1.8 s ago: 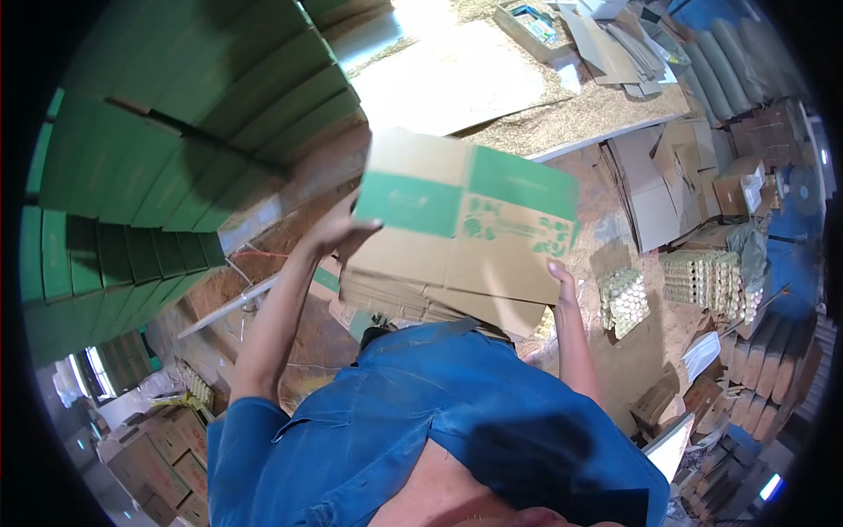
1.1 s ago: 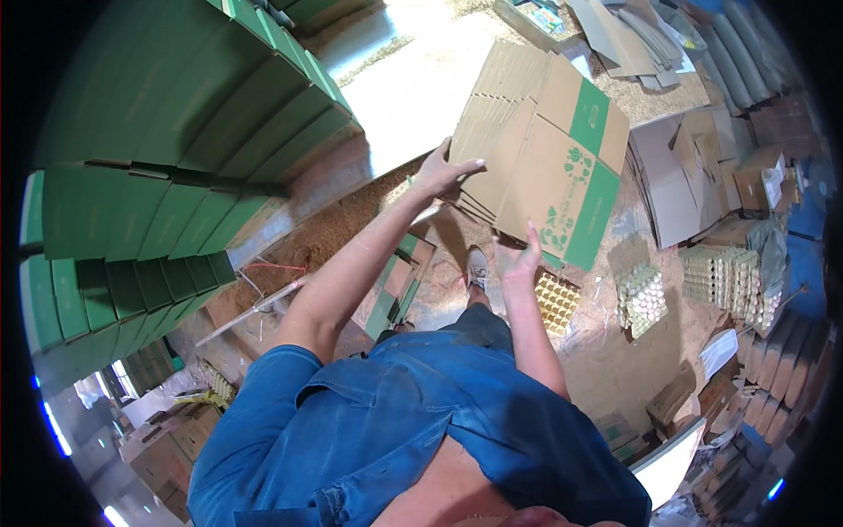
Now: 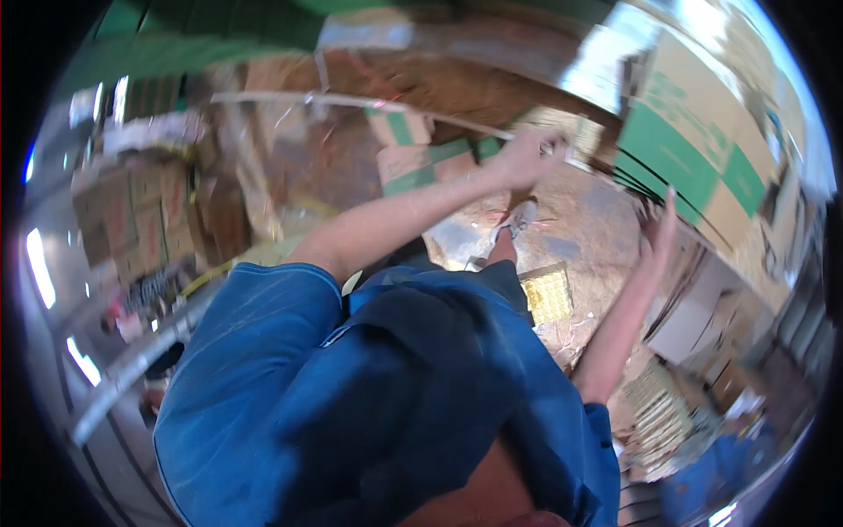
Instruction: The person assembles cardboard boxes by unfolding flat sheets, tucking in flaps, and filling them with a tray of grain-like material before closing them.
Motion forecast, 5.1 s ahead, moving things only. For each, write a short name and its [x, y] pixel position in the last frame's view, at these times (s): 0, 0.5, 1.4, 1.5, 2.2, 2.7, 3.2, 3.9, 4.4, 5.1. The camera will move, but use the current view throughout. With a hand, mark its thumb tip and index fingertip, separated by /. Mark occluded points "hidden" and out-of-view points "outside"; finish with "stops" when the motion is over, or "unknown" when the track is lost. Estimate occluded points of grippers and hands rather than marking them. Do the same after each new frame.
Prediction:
bundle of flat green-and-brown cartons: [428, 165] [428, 165] [428, 165] [428, 165] [410, 181] [449, 167] [458, 165] [470, 169] [467, 218] [464, 225]
flat green-and-brown carton sheets: [399, 126] [399, 126] [399, 126] [385, 106] [407, 157] hidden hidden hidden hidden hidden
left hand: [567, 152]/[568, 136] [427, 218]/[432, 215] [396, 174]/[394, 174] [407, 167]/[406, 165] [390, 186]/[386, 194] [404, 178]/[399, 186] [418, 187]/[415, 189] [420, 172]/[423, 178] [400, 207]/[403, 210] [366, 233]/[377, 235]
right hand: [670, 187]/[660, 188] [544, 231]/[543, 224] [422, 113]/[437, 105] [426, 100]/[441, 94] [464, 132]/[462, 126] [450, 146]/[444, 130] [501, 136]/[509, 147] [515, 145]/[515, 149] [530, 198]/[529, 205] [564, 226]/[551, 227]

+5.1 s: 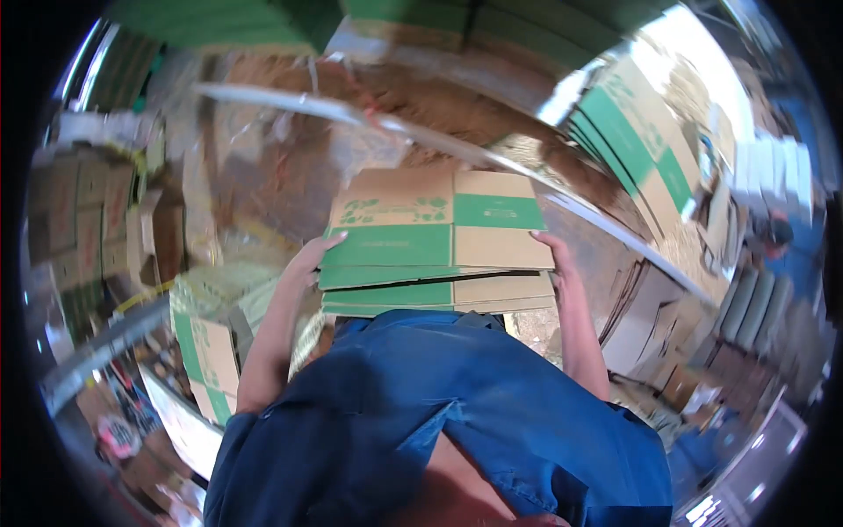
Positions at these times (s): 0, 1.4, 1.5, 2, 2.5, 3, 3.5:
bundle of flat green-and-brown cartons: [437, 240] [696, 373] [703, 365] [722, 324] [723, 297] [742, 294] [741, 289]
left hand: [347, 238]/[353, 245] [615, 284]/[597, 286] [624, 282]/[607, 284] [656, 282]/[643, 291] [666, 269]/[657, 279] [660, 238]/[660, 246] [650, 237]/[648, 242]
right hand: [536, 236]/[521, 240] [718, 355]/[714, 338] [722, 352]/[715, 335] [747, 329]/[738, 322] [734, 284]/[727, 283] [734, 279]/[726, 270] [707, 270]/[712, 255]

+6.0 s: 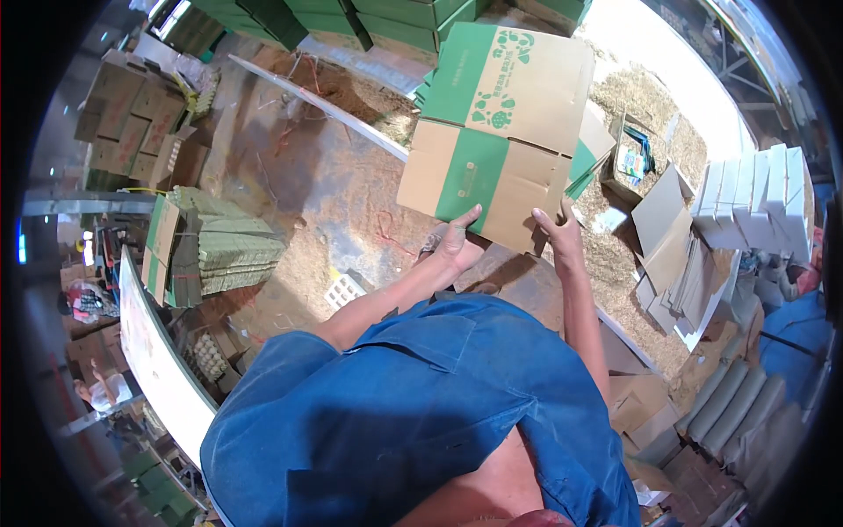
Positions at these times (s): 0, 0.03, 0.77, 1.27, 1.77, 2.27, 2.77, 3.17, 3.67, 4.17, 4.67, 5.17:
bundle of flat green-and-brown cartons: [498, 132] [498, 133] [552, 167] [577, 203] [524, 173] [507, 155] [508, 156] [482, 162] [495, 154] [446, 148] [420, 138] [430, 139]
flat green-and-brown carton sheets: hidden hidden hidden hidden hidden hidden hidden [526, 156] [652, 133] [569, 168] [527, 173] [554, 181]
left hand: [484, 207]/[494, 199] [482, 207]/[491, 199] [441, 220]/[445, 191] [476, 195]/[479, 160] [452, 171]/[474, 144] [407, 143]/[411, 132] [426, 141]/[428, 137] [421, 131]/[428, 134] [424, 132]/[429, 131] stops
right hand: [533, 214]/[549, 197] [531, 213]/[548, 195] [667, 226]/[634, 211] [643, 227]/[616, 201] [659, 218]/[631, 201] [600, 212]/[597, 212] [611, 224]/[625, 214] [616, 220]/[625, 218] [696, 241]/[688, 231] [654, 233]/[651, 225] [614, 214]/[617, 208] [647, 235]/[650, 232]

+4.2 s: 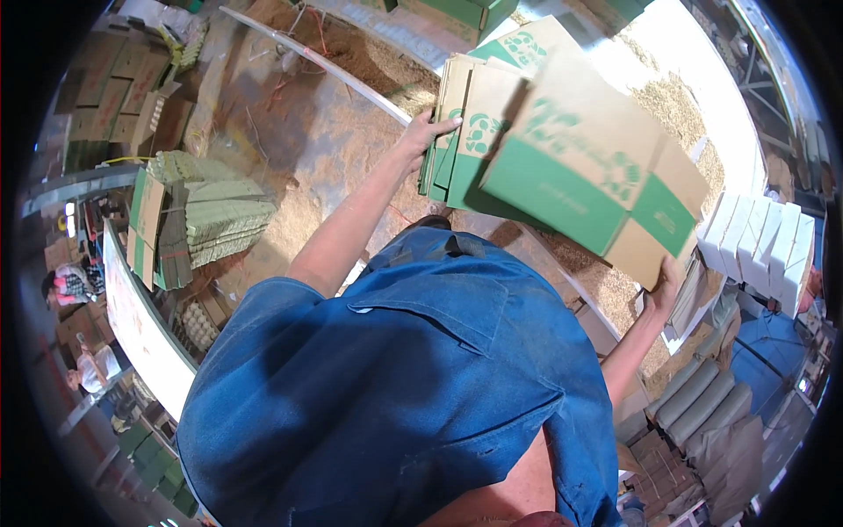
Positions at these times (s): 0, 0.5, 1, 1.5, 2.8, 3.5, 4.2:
bundle of flat green-and-brown cartons: [474, 138] [447, 123] [458, 126] [496, 132] [474, 134] [475, 153] [471, 140]
flat green-and-brown carton sheets: [593, 171] [550, 170] [575, 179] [614, 192] [575, 168] [584, 176] [584, 159]
left hand: [459, 123]/[456, 115] [455, 116]/[452, 110] [453, 117]/[451, 111] [454, 116]/[451, 113] [445, 105]/[455, 111] [442, 114]/[452, 117] [464, 126]/[461, 117]
right hand: [664, 255]/[662, 244] [631, 230]/[634, 223] [657, 254]/[659, 249] [674, 270]/[672, 264] [640, 238]/[632, 231] [637, 254]/[635, 247] [640, 252]/[643, 242]

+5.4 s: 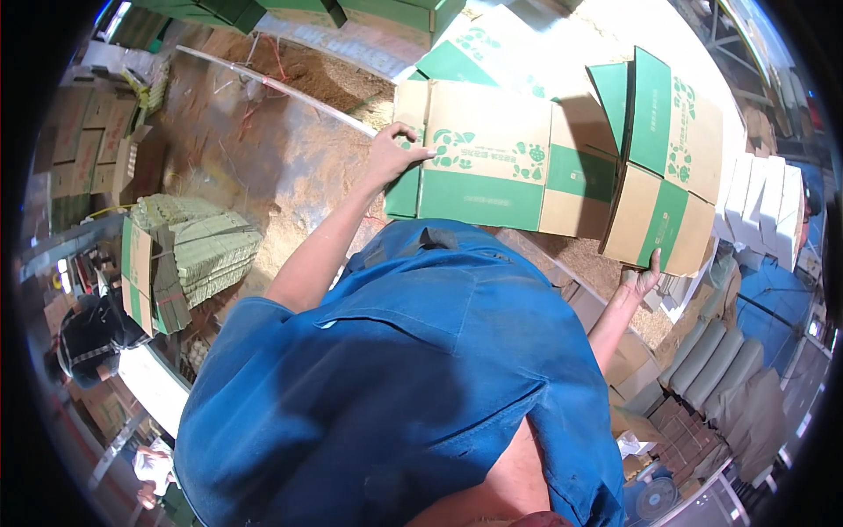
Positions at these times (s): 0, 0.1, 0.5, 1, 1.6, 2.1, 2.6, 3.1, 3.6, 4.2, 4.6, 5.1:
bundle of flat green-and-brown cartons: [501, 158] [494, 161] [485, 177] [451, 208] [435, 235] [431, 235] [436, 233] [446, 234] [494, 191] [419, 97] [481, 130] [445, 88]
flat green-and-brown carton sheets: [661, 158] [665, 163] [659, 147] [639, 112] [547, 104] [630, 94] [579, 100] [501, 13] stops
flat green-and-brown carton sheets: hidden hidden hidden hidden hidden hidden hidden hidden hidden [555, 174] [637, 180] [530, 156]
left hand: [432, 157]/[415, 145] [422, 162]/[402, 131] [398, 179]/[390, 158] [356, 211]/[357, 193] [337, 240]/[339, 217] [335, 237]/[342, 213] [337, 233]/[344, 209] [341, 226]/[350, 200] [389, 133]/[399, 115] [421, 87]/[427, 84] [431, 79]/[435, 80] [428, 57]/[439, 65]
right hand: [656, 249]/[658, 239] [659, 248]/[660, 237] [670, 218]/[668, 205] [668, 183]/[662, 169] [613, 156]/[605, 145] [659, 182]/[654, 169] [611, 170]/[612, 160] [599, 201]/[593, 198] [612, 223]/[634, 212] [659, 244]/[651, 229] [692, 276]/[685, 260] [611, 217]/[615, 212]

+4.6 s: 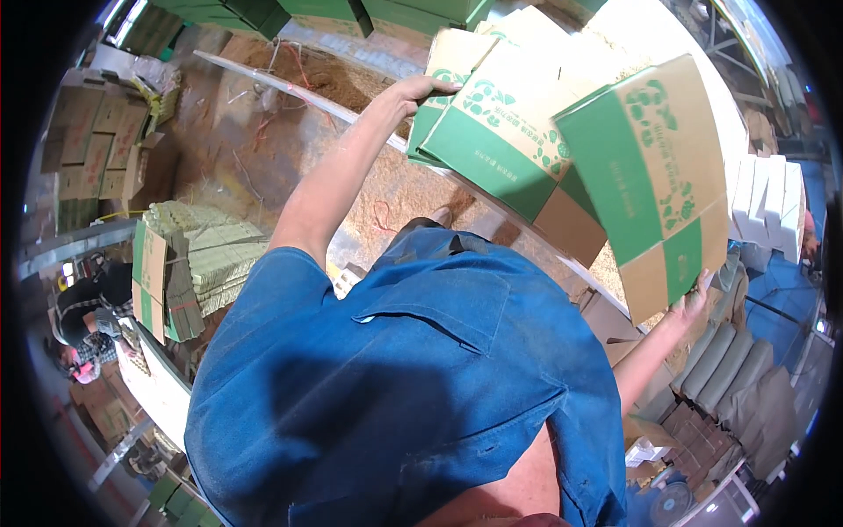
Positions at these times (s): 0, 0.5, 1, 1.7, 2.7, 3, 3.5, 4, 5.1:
bundle of flat green-and-brown cartons: [507, 138] [472, 98] [500, 110] [527, 117] [558, 112] [549, 111] [497, 90] stops
flat green-and-brown carton sheets: [648, 184] [546, 165] [642, 184] [687, 166] [701, 152] [693, 166] [597, 172] [530, 95] [429, 134]
left hand: [459, 89]/[461, 91] [455, 69]/[464, 77] [444, 64]/[459, 69] [436, 103]/[444, 104] [510, 150]/[507, 144] [487, 138]/[489, 133] [445, 105]/[437, 89] [413, 110]/[420, 100] [353, 205]/[358, 186]
right hand: [704, 272]/[696, 258] [626, 221]/[628, 217] [696, 273]/[690, 269] [703, 264]/[701, 254] [702, 260]/[701, 247] [697, 266]/[696, 253] [690, 238]/[688, 227] [643, 105]/[636, 103] [582, 74]/[596, 53]

